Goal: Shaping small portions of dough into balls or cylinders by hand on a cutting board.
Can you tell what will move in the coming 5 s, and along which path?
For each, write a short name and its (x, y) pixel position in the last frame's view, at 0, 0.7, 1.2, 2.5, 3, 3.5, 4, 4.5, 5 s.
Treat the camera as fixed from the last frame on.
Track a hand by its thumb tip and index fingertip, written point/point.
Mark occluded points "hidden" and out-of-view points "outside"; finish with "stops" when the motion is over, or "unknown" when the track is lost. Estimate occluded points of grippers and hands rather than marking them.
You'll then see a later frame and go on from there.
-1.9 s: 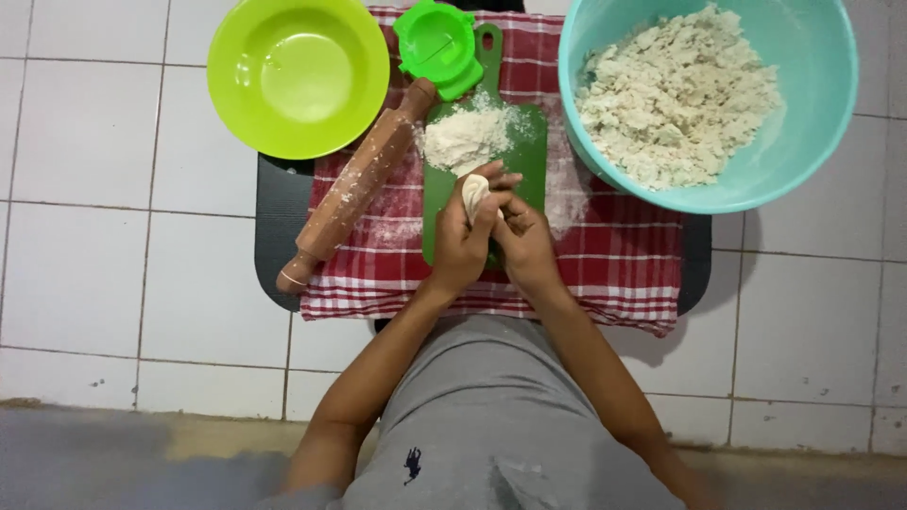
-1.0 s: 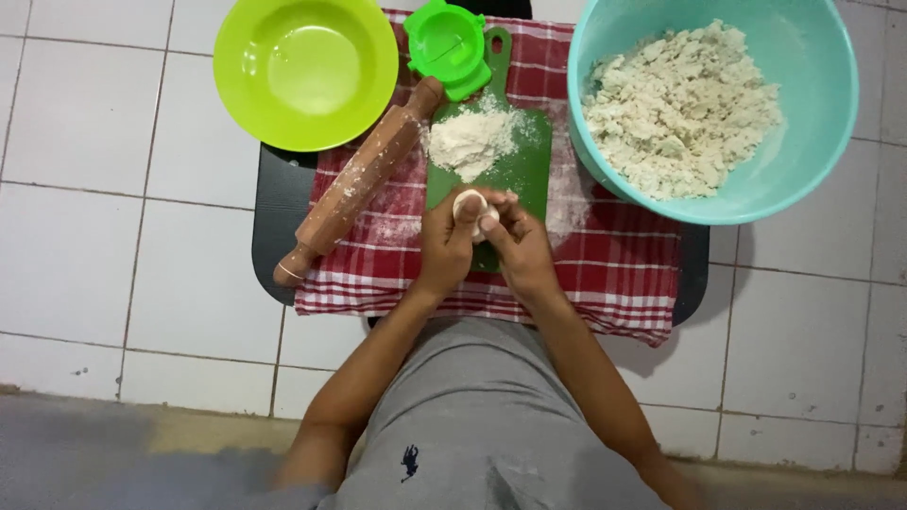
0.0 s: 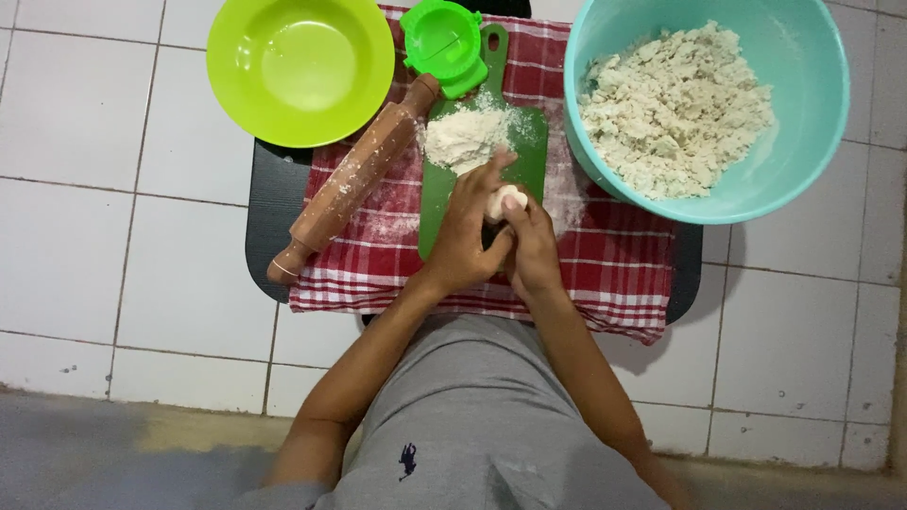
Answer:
small piece of white dough: (506, 203) (503, 199) (491, 206) (473, 205) (492, 205) (484, 207) (476, 192) (489, 198) (478, 188)
left hand: (509, 223)/(509, 149) (509, 204)/(510, 161) (513, 211)/(513, 176) (468, 183)/(497, 189) (513, 216)/(521, 185) (480, 184)/(507, 213) (489, 181)/(508, 176) (512, 195)/(518, 178) (486, 186)/(504, 159)
right hand: (510, 199)/(495, 191) (545, 187)/(506, 182) (483, 217)/(498, 195) (501, 221)/(499, 200) (500, 216)/(490, 210) (496, 217)/(488, 204) (503, 204)/(484, 188) (504, 205)/(497, 205) (501, 210)/(491, 188)

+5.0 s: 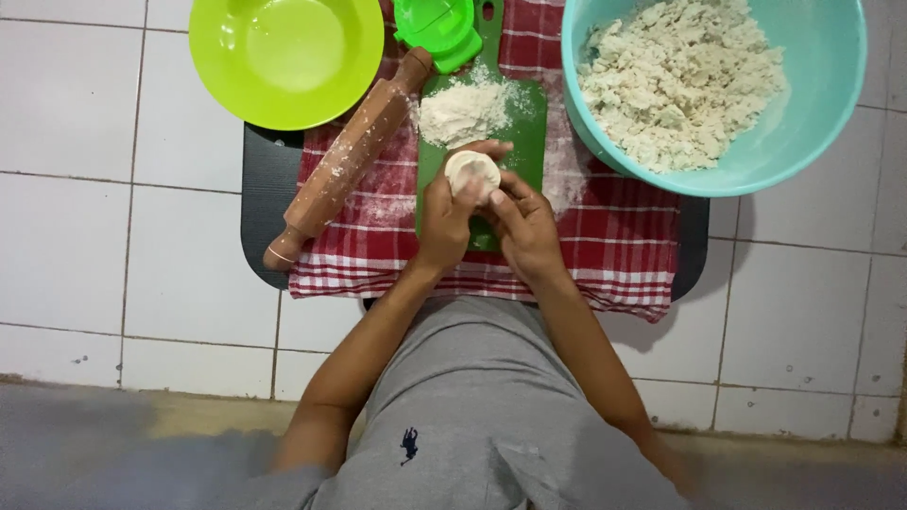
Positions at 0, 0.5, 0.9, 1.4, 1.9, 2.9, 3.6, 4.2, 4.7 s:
small piece of white dough: (472, 174) (466, 177) (484, 192) (482, 192) (475, 189) (475, 191) (456, 187) (497, 200) (479, 184)
left hand: (479, 172)/(497, 144) (478, 172)/(491, 147) (479, 203)/(516, 149) (490, 182)/(505, 208) (473, 183)/(504, 162) (459, 171)/(489, 203) (446, 156)/(487, 176) (534, 241)/(532, 172) (495, 168)/(506, 199)
right hand: (497, 197)/(486, 174) (507, 189)/(489, 180) (504, 211)/(490, 182) (492, 202)/(480, 193) (491, 212)/(489, 185) (518, 190)/(477, 179) (473, 223)/(470, 188) (519, 196)/(498, 171) (500, 195)/(498, 177)

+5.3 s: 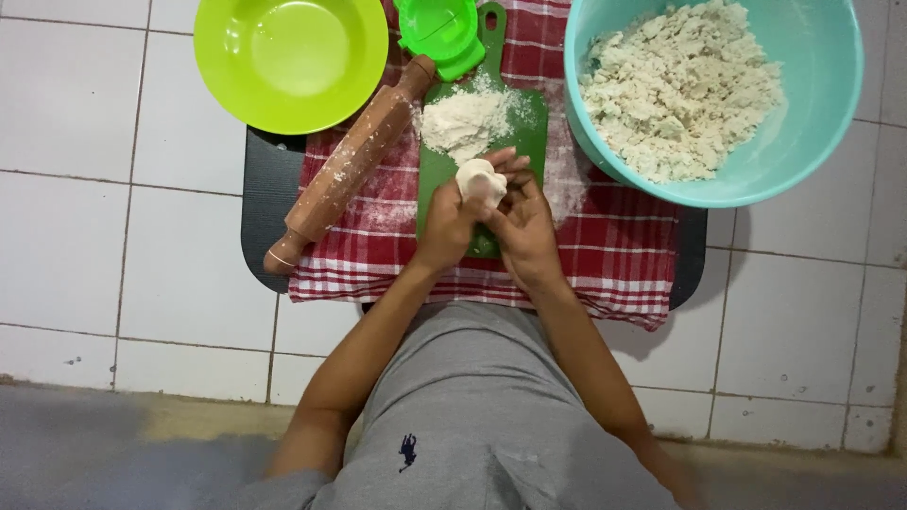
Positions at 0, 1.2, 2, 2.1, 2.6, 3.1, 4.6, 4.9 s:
small piece of white dough: (480, 183) (489, 182) (485, 193) (480, 191) (481, 191) (478, 181) (464, 188) (451, 183)
left hand: (503, 198)/(508, 196) (517, 194)/(485, 121) (512, 198)/(519, 172) (486, 181)/(497, 216) (507, 190)/(511, 152) (502, 189)/(501, 149) (452, 166)/(493, 141) (439, 159)/(475, 149)
right hand: (480, 209)/(502, 178) (518, 224)/(541, 153) (506, 200)/(491, 193) (492, 204)/(485, 194) (495, 200)/(486, 194) (516, 190)/(495, 185) (495, 204)/(490, 185) (473, 225)/(472, 185)

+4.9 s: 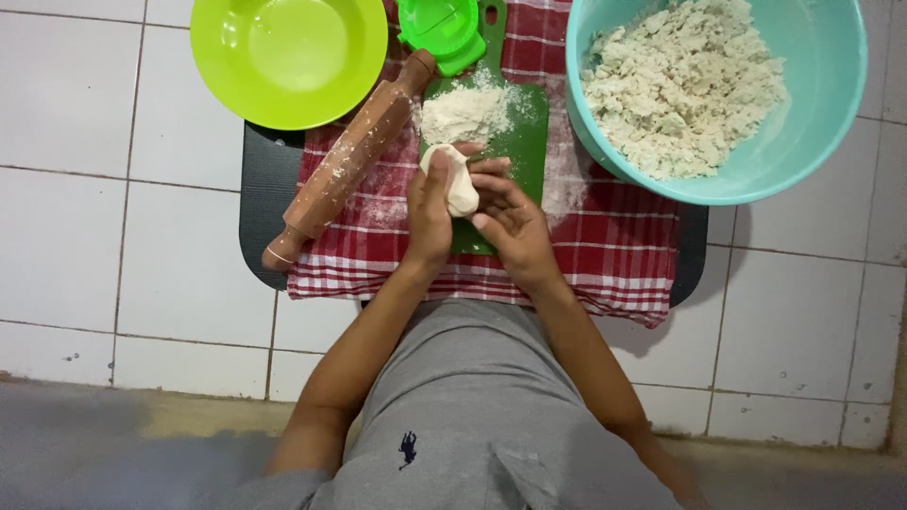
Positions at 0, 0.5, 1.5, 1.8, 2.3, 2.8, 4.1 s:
small piece of white dough: (452, 178) (484, 196) (469, 185) (467, 174) (473, 176) (463, 178) (485, 191)
left hand: (439, 155)/(476, 145) (480, 203)/(497, 205) (436, 155)/(495, 162) (486, 169)/(502, 147) (499, 180)/(503, 139) (460, 160)/(481, 133) (521, 189)/(527, 194)
right hand: (474, 221)/(473, 180) (505, 207)/(505, 177) (512, 199)/(479, 178) (490, 195)/(487, 178) (481, 208)/(486, 177) (484, 216)/(485, 169) (511, 201)/(491, 185)

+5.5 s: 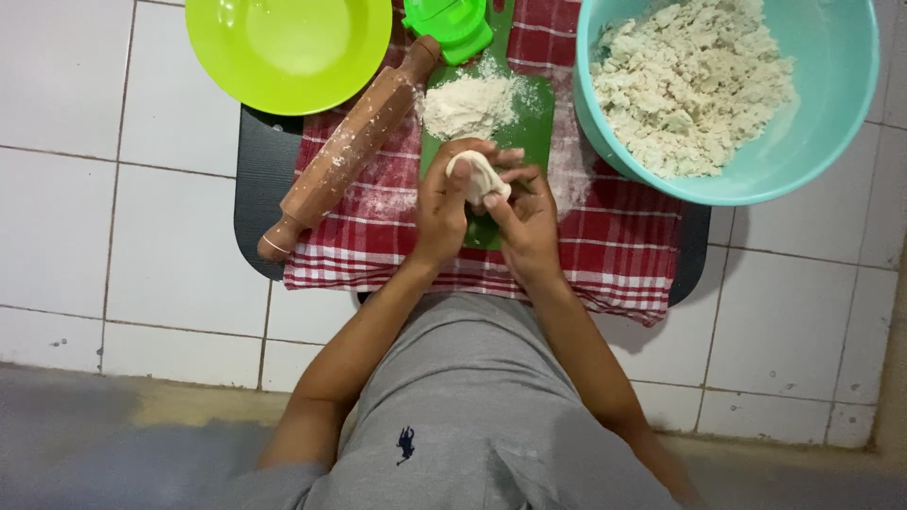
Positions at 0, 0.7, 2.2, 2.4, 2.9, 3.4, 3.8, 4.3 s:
small piece of white dough: (479, 177) (473, 170) (498, 171) (498, 176) (479, 175) (499, 163) (481, 168) (481, 170)
left hand: (465, 163)/(496, 148) (480, 163)/(471, 110) (517, 186)/(520, 133) (526, 191)/(523, 138) (478, 163)/(500, 172) (508, 189)/(502, 121) (505, 176)/(503, 147) (477, 166)/(485, 140)
right hand: (484, 197)/(502, 182) (496, 196)/(502, 180) (520, 188)/(512, 161) (510, 197)/(510, 152) (492, 198)/(503, 182) (524, 188)/(519, 173) (505, 198)/(514, 172) (484, 201)/(484, 182)

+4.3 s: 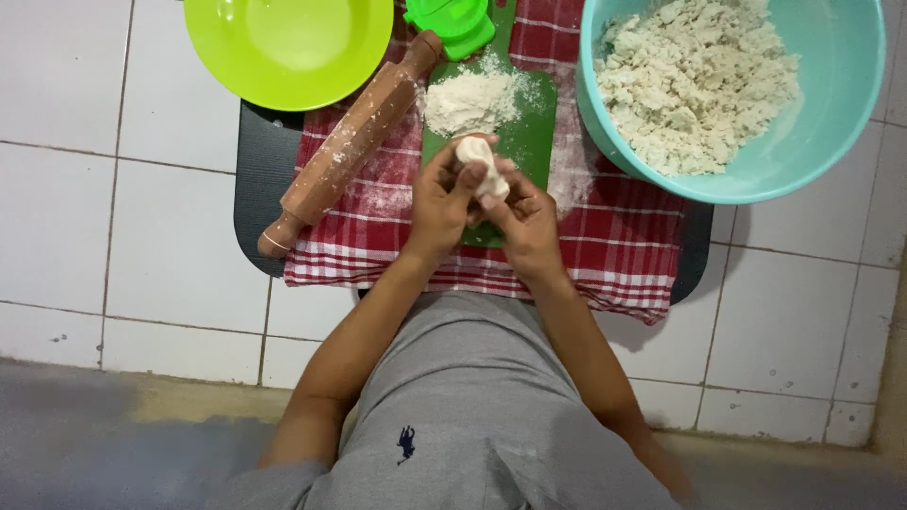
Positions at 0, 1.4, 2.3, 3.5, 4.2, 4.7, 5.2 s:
small piece of white dough: (482, 167) (472, 159) (465, 158) (453, 160) (492, 152) (513, 176) (498, 184)
left hand: (478, 163)/(487, 136) (482, 158)/(470, 105) (448, 149)/(449, 109) (424, 140)/(437, 118) (433, 143)/(424, 132) (504, 219)/(509, 142) (494, 198)/(489, 156)
right hand: (484, 198)/(485, 179) (494, 198)/(489, 182) (495, 190)/(489, 169) (484, 202)/(488, 168) (561, 169)/(563, 150) (507, 190)/(522, 151) (521, 193)/(523, 167)

